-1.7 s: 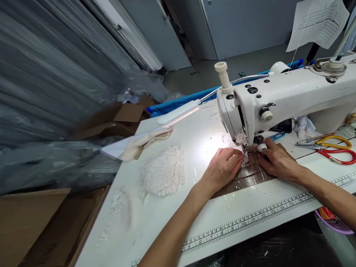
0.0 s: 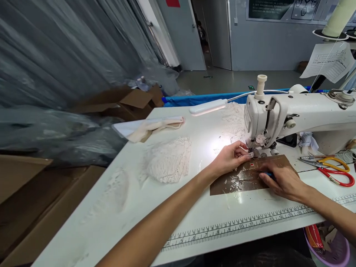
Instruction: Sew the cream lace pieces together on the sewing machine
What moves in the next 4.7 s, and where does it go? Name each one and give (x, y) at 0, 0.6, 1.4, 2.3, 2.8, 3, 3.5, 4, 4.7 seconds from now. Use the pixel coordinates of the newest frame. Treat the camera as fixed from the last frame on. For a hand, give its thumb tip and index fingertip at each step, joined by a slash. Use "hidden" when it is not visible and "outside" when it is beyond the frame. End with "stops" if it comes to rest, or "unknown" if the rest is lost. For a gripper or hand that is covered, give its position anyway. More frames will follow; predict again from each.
cream lace piece: (233, 141) (232, 139) (239, 157) (240, 145) (235, 146) (234, 146) (237, 146) (237, 145) (234, 143)
blue thread snips: (269, 175) (252, 155) hidden (285, 150) stops
left hand: (251, 157)/(248, 152) (245, 155)/(244, 147) (236, 146)/(238, 141) (250, 159)/(249, 161) (249, 160)/(248, 164) (248, 165)/(248, 166) (250, 167)/(250, 166) (250, 171)/(248, 168) (249, 166)/(248, 162)
right hand: (261, 173)/(261, 171) (248, 157)/(253, 155) (272, 155)/(272, 152) (264, 159)/(260, 161) (257, 163)/(250, 161) (257, 164)/(250, 161) (266, 159)/(257, 158) (258, 167)/(249, 165) (258, 166)/(249, 161)

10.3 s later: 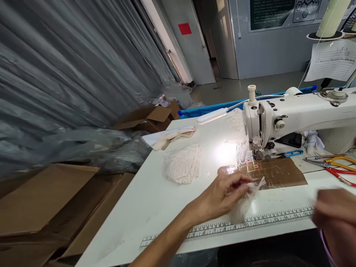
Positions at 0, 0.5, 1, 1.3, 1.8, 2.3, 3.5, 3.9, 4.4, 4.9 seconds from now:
cream lace piece: (244, 200) (240, 193) (244, 182) (247, 186) (245, 183) (242, 180) (243, 162) stops
left hand: (248, 186)/(253, 186) (238, 173)/(243, 166) unknown

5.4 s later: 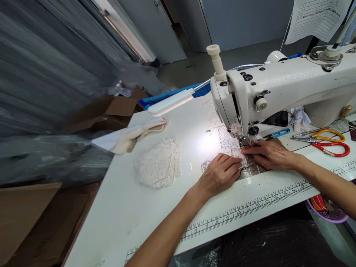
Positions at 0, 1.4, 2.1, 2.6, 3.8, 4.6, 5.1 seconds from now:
cream lace piece: (228, 152) (230, 153) (232, 151) (231, 149) (224, 142) (224, 139) (223, 138)
left hand: (240, 166)/(243, 167) (239, 166)/(240, 160) (240, 167)/(241, 157) (239, 166)/(241, 156) (237, 157)/(239, 147) (237, 157)/(239, 148) (237, 156)/(241, 153)
right hand: (253, 156)/(240, 153) (254, 165)/(242, 166) (253, 165)/(244, 167) (252, 165)/(242, 165) (249, 159)/(241, 159) stops

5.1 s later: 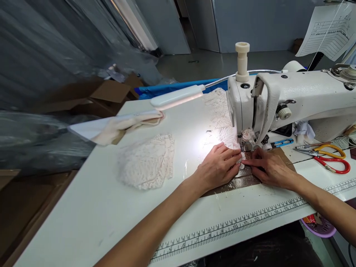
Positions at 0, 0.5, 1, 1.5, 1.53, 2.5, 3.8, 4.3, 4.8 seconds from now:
cream lace piece: (226, 141) (226, 141) (226, 138) (227, 137) (227, 137) (231, 143) (225, 134) (222, 132) (222, 132)
blue thread snips: (281, 143) (281, 143) (281, 143) (281, 143) (281, 143) (281, 143) (259, 148) (244, 151) (242, 150)
left hand: (240, 162)/(243, 160) (241, 156)/(241, 150) (240, 160)/(240, 154) (234, 147)/(235, 152) (234, 147)/(235, 152) (243, 158)/(242, 159) (241, 151)/(236, 146) (238, 151)/(235, 144) (238, 150)/(234, 144)
right hand: (251, 166)/(241, 164) (251, 161)/(242, 154) (257, 156)/(252, 157) (250, 165)/(240, 155) (250, 164)/(240, 155) (261, 153)/(252, 153) (256, 153)/(259, 155) (243, 151)/(249, 149) (244, 151)/(247, 149)

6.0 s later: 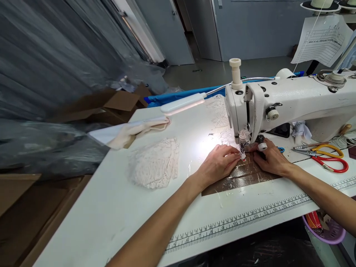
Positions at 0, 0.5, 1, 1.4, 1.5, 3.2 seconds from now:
left hand: (239, 157)/(239, 158) (240, 158)/(240, 159) (239, 161)/(241, 158) (240, 161)/(240, 156) (240, 161)/(239, 155) (229, 126)/(230, 123)
right hand: (253, 153)/(250, 154) (251, 160)/(242, 157) (251, 161)/(243, 156) (251, 160)/(246, 154) (253, 151)/(252, 154) (258, 151)/(255, 152)

